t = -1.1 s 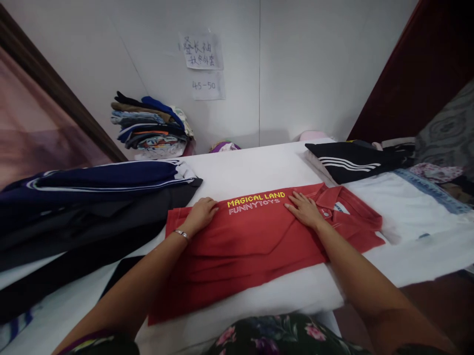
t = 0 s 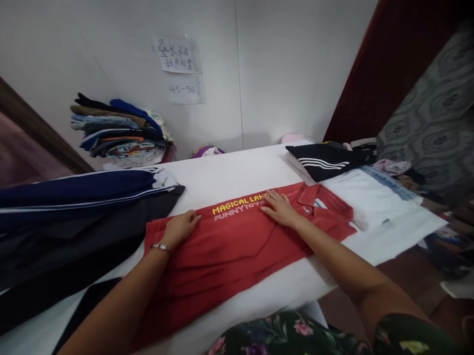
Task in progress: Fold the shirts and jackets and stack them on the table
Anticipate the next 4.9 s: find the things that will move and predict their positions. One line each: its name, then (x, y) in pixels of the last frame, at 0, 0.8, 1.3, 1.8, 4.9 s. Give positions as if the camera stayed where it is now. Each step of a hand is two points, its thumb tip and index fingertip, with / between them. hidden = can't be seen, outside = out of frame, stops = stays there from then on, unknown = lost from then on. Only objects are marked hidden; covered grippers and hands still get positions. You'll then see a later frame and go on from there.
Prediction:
red polo shirt with lettering: (243, 247) (252, 242) (261, 239) (261, 238) (302, 219)
left hand: (200, 216)/(194, 223) (171, 236)/(166, 232) (160, 251)/(145, 252) (164, 249)/(164, 248) (291, 187)/(285, 191)
right hand: (261, 207)/(261, 195) (247, 214)/(247, 204) (250, 214)/(249, 206) (251, 213)/(249, 206) (372, 194)/(349, 194)

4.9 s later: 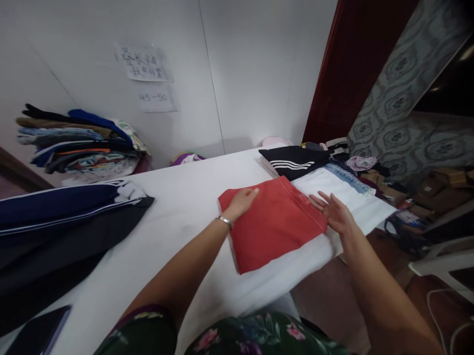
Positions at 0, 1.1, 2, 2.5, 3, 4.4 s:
red polo shirt with lettering: (271, 221) (229, 242) (237, 236) (237, 237) (238, 238) (233, 238)
left hand: (258, 190)/(255, 194) (190, 213)/(186, 217) (196, 211)/(193, 213) (217, 237)/(215, 224) (198, 213)/(192, 211) (216, 225)/(213, 217)
right hand: (329, 192)/(313, 192) (273, 225)/(273, 210) (256, 201)/(260, 189) (258, 201)/(261, 192) (205, 304)/(199, 269) (279, 213)/(276, 207)

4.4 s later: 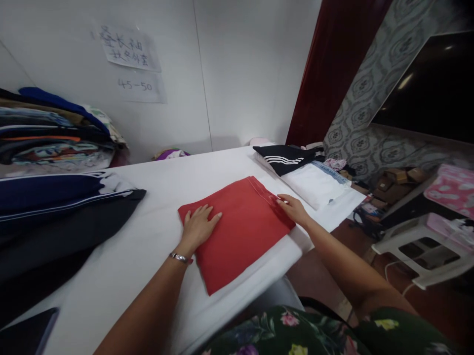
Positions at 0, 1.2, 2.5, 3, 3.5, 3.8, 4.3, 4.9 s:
red polo shirt with lettering: (236, 226) (234, 231) (236, 234) (240, 228) (238, 228) (236, 230) (224, 225) (225, 221)
left hand: (220, 214)/(214, 208) (217, 214)/(212, 210) (217, 215)/(213, 210) (215, 212)/(211, 209) (198, 213)/(191, 211) (201, 217)/(197, 212) (184, 221)/(168, 220) (214, 269)/(202, 235)
right hand: (278, 200)/(274, 197) (246, 199)/(248, 185) (232, 189)/(232, 184) (264, 194)/(266, 186) (276, 204)/(280, 194) (273, 206)/(275, 195) (273, 212)/(278, 200) (276, 226)/(274, 213)

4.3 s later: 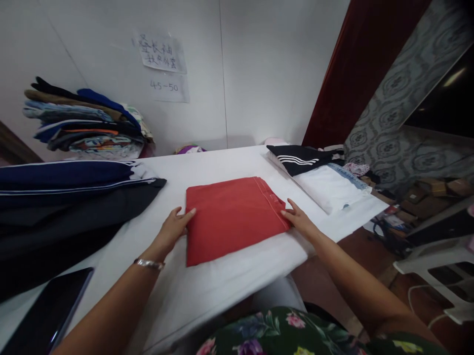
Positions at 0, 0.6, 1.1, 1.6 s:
left hand: (196, 209)/(183, 207) (219, 256)/(211, 224) (201, 252)/(213, 231) (201, 257)/(214, 230)
right hand: (281, 210)/(287, 199) (283, 224)/(282, 211) (290, 223)/(283, 210) (266, 228)/(265, 211)

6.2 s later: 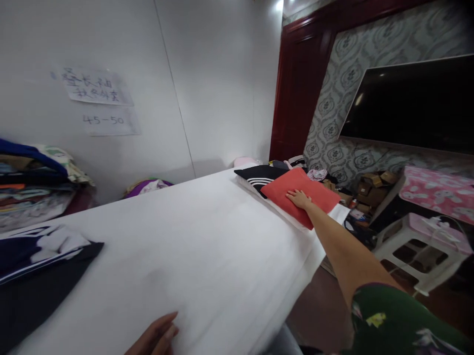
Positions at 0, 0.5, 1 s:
red polo shirt with lettering: hidden (296, 207) (264, 216)

